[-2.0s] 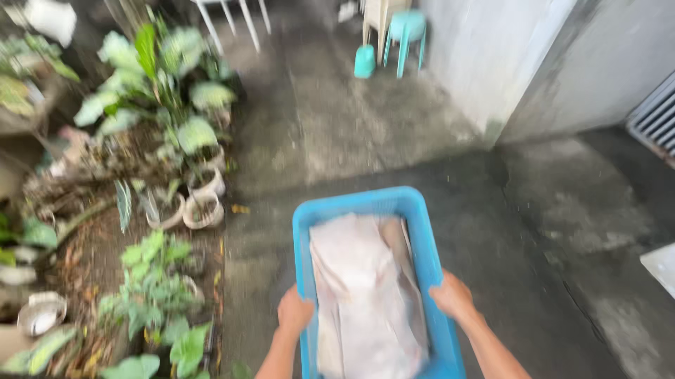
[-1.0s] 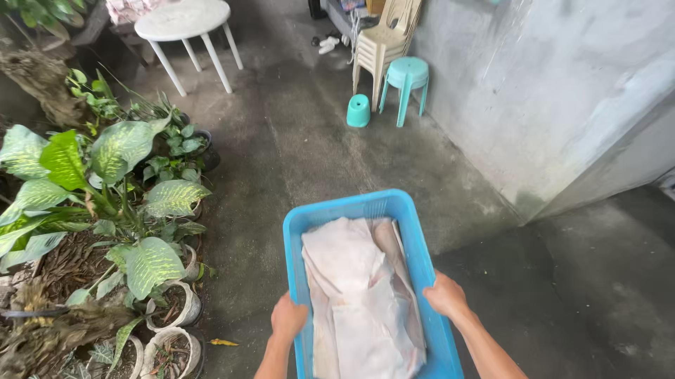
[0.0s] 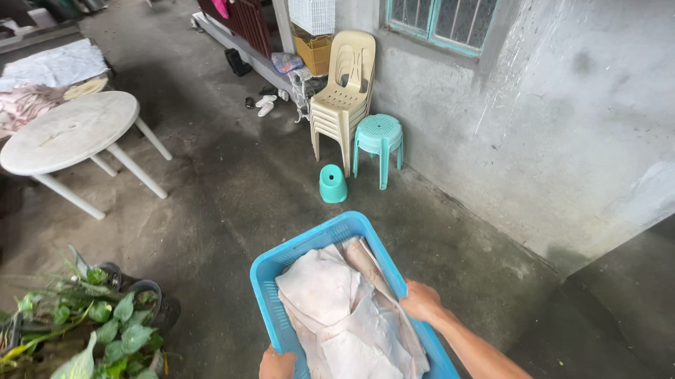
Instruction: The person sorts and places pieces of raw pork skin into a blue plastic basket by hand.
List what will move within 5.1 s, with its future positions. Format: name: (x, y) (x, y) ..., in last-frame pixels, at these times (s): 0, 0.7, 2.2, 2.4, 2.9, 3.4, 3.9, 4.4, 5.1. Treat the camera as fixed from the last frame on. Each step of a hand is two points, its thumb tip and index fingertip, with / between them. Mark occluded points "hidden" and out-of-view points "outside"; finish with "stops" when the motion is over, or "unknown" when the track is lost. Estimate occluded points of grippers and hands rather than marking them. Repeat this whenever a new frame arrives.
blue plastic basket: (348, 316) (329, 229) (261, 107) (253, 103) (226, 86) (211, 71) (169, 59) (129, 53) (112, 54)
whitish pork skin pieces: (356, 356) (319, 249) (248, 105) (240, 102) (212, 83) (198, 67) (159, 54) (124, 48) (106, 48)
pink pork skin pieces: (320, 286) (305, 195) (242, 88) (232, 87) (208, 70) (194, 57) (151, 49) (109, 43) (96, 48)
left hand: (290, 356)/(280, 342) (268, 232)/(268, 225) (217, 101)/(217, 98) (210, 99)/(210, 100) (187, 81)/(187, 79) (175, 62)/(176, 62) (134, 53)/(134, 53) (94, 46)/(95, 49) (76, 43)/(77, 45)
right hand: (405, 300)/(396, 283) (368, 209)/(371, 203) (278, 83)/(281, 83) (265, 78)/(270, 80) (239, 65)/(245, 66) (223, 51)/(226, 53) (179, 40)/(184, 40) (141, 34)/(147, 35) (121, 35)/(126, 37)

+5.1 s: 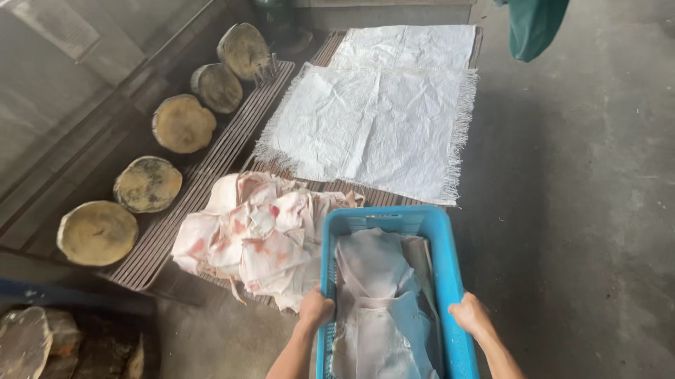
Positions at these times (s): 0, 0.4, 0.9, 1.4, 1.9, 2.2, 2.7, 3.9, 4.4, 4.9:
blue plastic basket: (392, 305) (389, 297) (390, 289) (379, 270) (375, 272) (374, 279) stops
whitish pork skin pieces: (380, 342) (358, 318) (363, 309) (354, 297) (354, 297) (351, 313) (331, 281) (339, 256) (289, 231) (290, 205)
pink pork skin pieces: (373, 263) (371, 246) (370, 239) (355, 226) stops
left hand: (325, 294)/(327, 285) (329, 262)/(328, 257) (328, 253)/(324, 239) (317, 267)/(326, 241) (310, 274)/(325, 262) (310, 273)/(323, 265) (327, 272)/(338, 282) (311, 232)/(325, 231) (260, 203)/(279, 194) (260, 197)/(259, 186)
right hand: (448, 298)/(458, 294) (441, 297)/(454, 299) (444, 295)/(456, 297) (403, 267)/(411, 252) (362, 287)/(400, 294) (353, 314)/(377, 319) (348, 292)/(350, 286) (357, 274)/(366, 260) (304, 221)/(309, 219) (298, 198)/(313, 198)

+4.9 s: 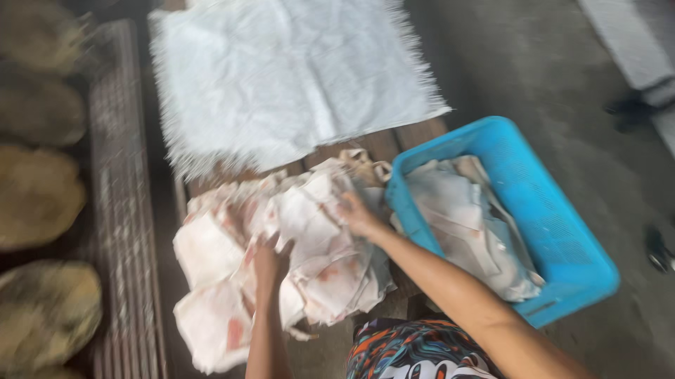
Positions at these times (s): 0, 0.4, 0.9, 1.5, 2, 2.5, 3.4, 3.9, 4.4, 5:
whitish pork skin pieces: (311, 219) (300, 209) stops
pink pork skin pieces: (445, 205) (445, 205) (443, 190) (454, 190) (417, 213) (464, 203) (338, 236) (194, 312) (247, 289) hidden
left hand: (295, 239)/(276, 228) (299, 222)/(297, 214) (430, 225)/(430, 224) (432, 199)/(429, 196) (405, 207)/(403, 208) (454, 193)/(458, 195) (309, 229)/(313, 222) (172, 326)/(166, 315) (236, 273)/(231, 262) (409, 227)/(410, 220)
right hand: (335, 207)/(341, 194) (376, 218)/(370, 206) (441, 195)/(443, 192) (458, 224)/(464, 204) (446, 190)/(442, 189) (458, 223)/(454, 215) (369, 226)/(357, 217) (230, 302)/(221, 288) (255, 292)/(248, 265) (478, 244)/(497, 227)

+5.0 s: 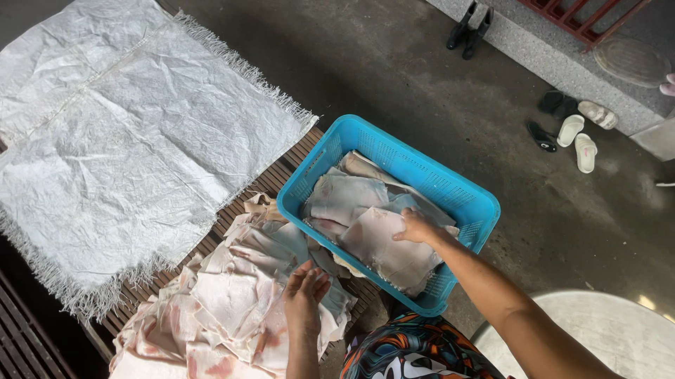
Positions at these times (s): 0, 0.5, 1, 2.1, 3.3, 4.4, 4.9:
broad smooth pork skin pieces: (385, 242) (390, 219) (384, 200) (378, 192) (336, 234) outside hidden
left hand: (311, 272)/(311, 264) (373, 239)/(347, 224) (377, 216)/(379, 201) (348, 215)/(354, 199) (319, 243)/(318, 228) outside (177, 353)/(178, 341)
right hand: (392, 238)/(402, 213) (399, 244)/(414, 230) (406, 183)/(415, 180) (391, 186)/(382, 175) (358, 207)/(348, 203) outside (242, 311)/(236, 303)

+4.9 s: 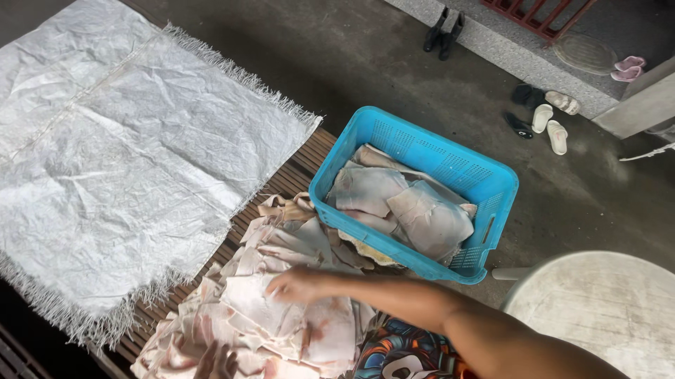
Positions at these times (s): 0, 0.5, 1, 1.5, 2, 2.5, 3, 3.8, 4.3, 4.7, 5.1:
folded pork skin pieces: (427, 219) (422, 210) (416, 200) (415, 182) (386, 204) (362, 224) (370, 212) (397, 186) (314, 249) (273, 303) (265, 303)
left hand: (220, 350)/(217, 342) (375, 223)/(372, 218) (412, 211)/(402, 202) (422, 200)/(416, 186) (390, 201)/(388, 201) (354, 236)/(359, 226) (360, 203)/(372, 200) (379, 183)/(383, 178) (286, 258)/(297, 273) (269, 322)/(257, 325) (297, 257)/(284, 254)
right hand: (280, 300)/(272, 294) (422, 202)/(430, 193) (425, 201)/(432, 200) (424, 165)/(412, 176) (375, 198)/(365, 188) (356, 184)/(341, 183) (389, 216)/(387, 214) (413, 157)/(388, 168) (329, 217)/(319, 211) (308, 270)/(291, 258) (417, 213)/(401, 193)

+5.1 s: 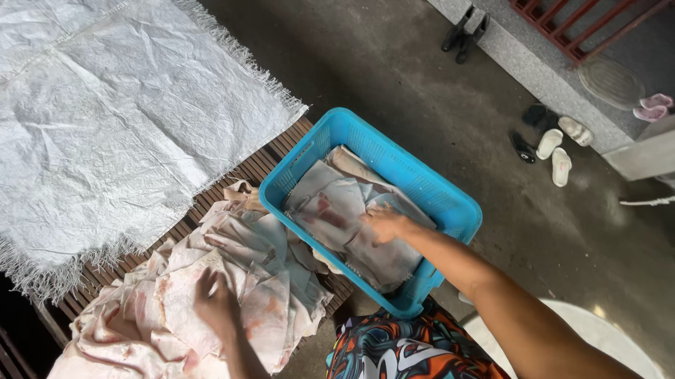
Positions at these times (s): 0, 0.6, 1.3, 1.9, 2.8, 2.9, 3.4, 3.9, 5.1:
wide pink pork skin sheets: (382, 251) (395, 233) (369, 247) (356, 194) (246, 264) (212, 297) (197, 334) (257, 309) (257, 309)
square pork skin piece: hidden hidden hidden hidden hidden hidden (367, 238) (367, 238) (391, 240)
left hand: (219, 274)/(207, 267) (392, 261)/(366, 223) (362, 238)/(365, 234) (336, 201)/(334, 201) (232, 300)/(229, 291) (199, 342)/(194, 326) (188, 378)/(181, 365) (256, 335)/(224, 347) (369, 233)/(364, 227)
right hand: (372, 243)/(361, 218) (394, 230)/(396, 225) (352, 213)/(353, 220) (360, 188)/(353, 190) (301, 215)/(263, 231) (273, 240)/(236, 266) (235, 311)/(226, 307) (302, 285)/(294, 282) (383, 211)/(387, 202)

